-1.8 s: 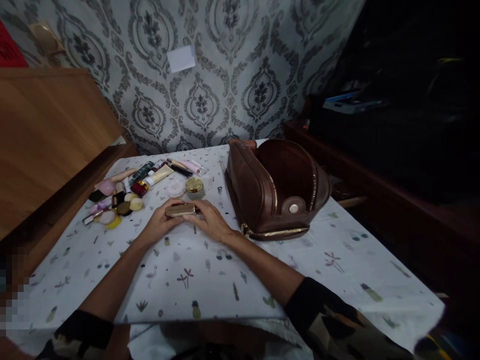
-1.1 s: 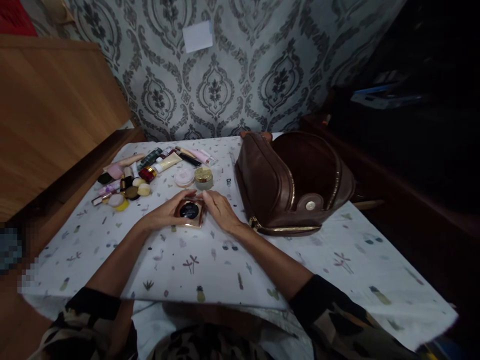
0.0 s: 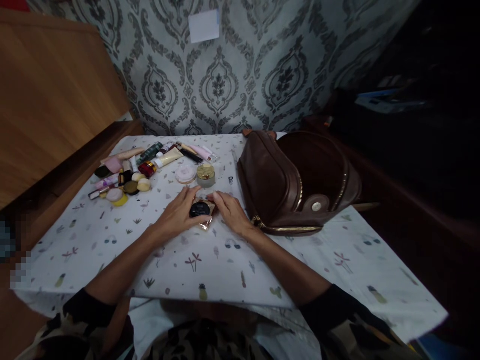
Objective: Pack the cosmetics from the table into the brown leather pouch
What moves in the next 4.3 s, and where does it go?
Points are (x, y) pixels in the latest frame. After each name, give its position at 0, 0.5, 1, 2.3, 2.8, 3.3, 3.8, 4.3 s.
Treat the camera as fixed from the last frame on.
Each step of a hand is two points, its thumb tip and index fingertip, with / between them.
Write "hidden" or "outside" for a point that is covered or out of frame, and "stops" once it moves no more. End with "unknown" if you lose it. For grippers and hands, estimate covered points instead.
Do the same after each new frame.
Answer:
black and gold compact: (201, 211) (208, 214) (207, 206) (233, 184) (252, 145) (298, 138) (316, 147) (315, 151)
left hand: (209, 216)/(203, 187) (215, 236)/(215, 192) (206, 221)/(205, 191) (232, 171)/(232, 171) (243, 124)/(248, 131) unknown
right hand: (212, 193)/(206, 202) (210, 199)/(204, 197) (205, 208)/(206, 195) (227, 187)/(226, 175) (242, 148)/(246, 139) (289, 138)/(287, 134) (302, 162)/(305, 137) (305, 166)/(312, 135)

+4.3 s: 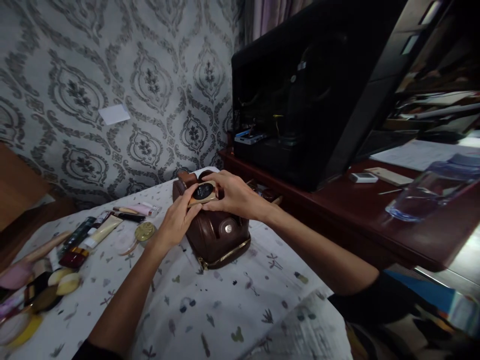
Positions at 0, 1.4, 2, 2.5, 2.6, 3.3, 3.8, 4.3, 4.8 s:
left hand: (198, 202)/(197, 184) (189, 205)/(199, 212) (189, 205)/(200, 211) (189, 205)/(201, 211) (189, 205)/(201, 211) (189, 205)/(200, 212) (189, 205)/(201, 211) (189, 205)/(203, 206) (183, 227)/(181, 208)
right hand: (203, 205)/(198, 182) (212, 196)/(201, 182) (209, 196)/(196, 187) (210, 199)/(197, 189) (210, 199)/(196, 189) (204, 195)/(196, 190) (215, 211)/(208, 211) (213, 208)/(208, 212) (186, 203)/(184, 203)

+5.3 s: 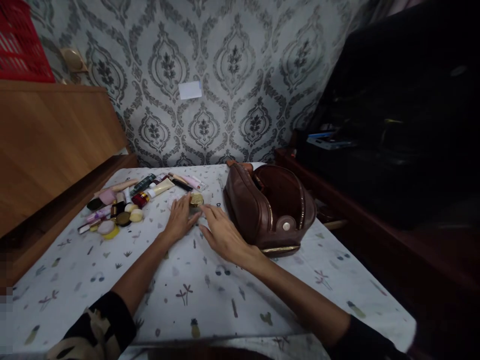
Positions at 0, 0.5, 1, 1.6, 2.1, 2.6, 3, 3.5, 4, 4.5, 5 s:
left hand: (198, 211)/(191, 193) (199, 214)/(193, 195) (199, 214)/(191, 194) (199, 212)/(191, 194) (200, 214)/(191, 194) (199, 210)/(191, 197) (185, 202)/(183, 195) (156, 198)/(143, 191) (163, 198)/(157, 195) (174, 200)/(175, 194) (147, 199)/(143, 195)
right hand: (202, 222)/(198, 207) (202, 204)/(204, 198) (204, 204)/(202, 201) (201, 206)/(199, 201) stops

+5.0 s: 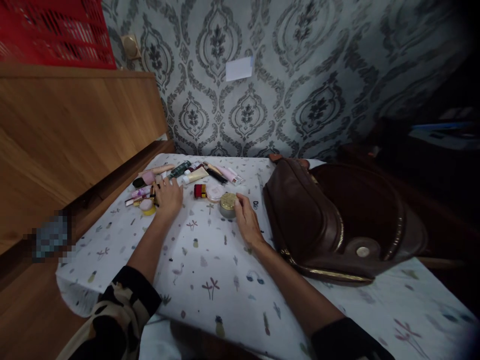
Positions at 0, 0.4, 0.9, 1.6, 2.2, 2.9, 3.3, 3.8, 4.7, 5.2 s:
small pale yellow jar: hidden hidden hidden (198, 197) (211, 216) (211, 209) hidden hidden hidden hidden
left hand: (182, 185)/(179, 181) (178, 181)/(182, 179) (190, 191)/(188, 193) (203, 203)/(204, 195) (212, 227)/(216, 210) (220, 207)/(220, 203) (277, 209)/(287, 196) (303, 216)/(320, 201) (297, 200)/(298, 203) (300, 197)/(296, 202)
right hand: (236, 200)/(234, 194) (237, 200)/(233, 195) (237, 200)/(234, 194) (234, 204)/(234, 193) (216, 220)/(215, 212) (209, 228)/(213, 223) (214, 240)/(215, 236) (217, 243)/(214, 235) (227, 234)/(230, 236) (255, 228)/(249, 222)

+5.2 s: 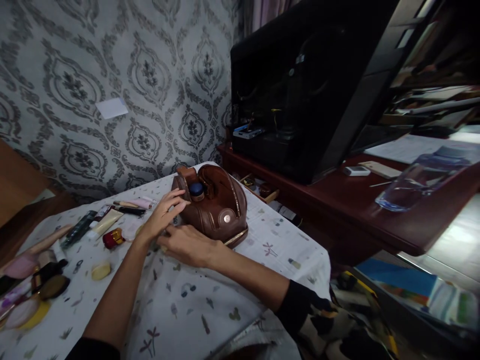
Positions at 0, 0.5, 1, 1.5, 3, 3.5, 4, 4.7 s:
small pale yellow jar: hidden (173, 207) (188, 180) hidden hidden hidden hidden hidden
left hand: (184, 202)/(190, 205) (179, 207)/(184, 203) (182, 204)/(183, 203) (182, 205)/(184, 205) (179, 206)/(184, 206) (179, 206)/(185, 206) (179, 204)/(184, 197) (138, 232)/(122, 215)
right hand: (165, 246)/(162, 244) (167, 209)/(164, 202) (188, 177)/(186, 175) (183, 193)/(183, 189) unknown

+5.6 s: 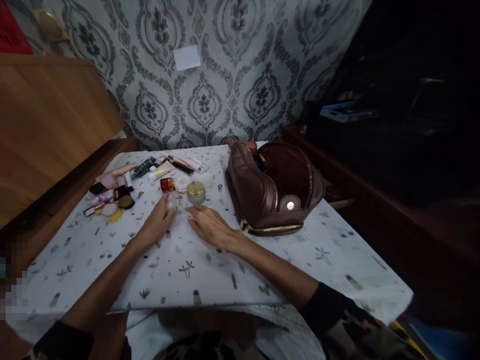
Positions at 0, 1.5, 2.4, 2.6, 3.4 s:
small pale yellow jar: hidden (198, 210) (194, 208) (193, 208) (188, 206)
left hand: (175, 207)/(170, 192) (197, 222)/(196, 200) (193, 216)/(192, 204) (192, 213)/(192, 206) (190, 212)/(189, 200)
right hand: (189, 220)/(186, 215) (183, 215)/(193, 205) (188, 207)/(192, 207) (188, 206)/(190, 209) (190, 208)/(190, 201)

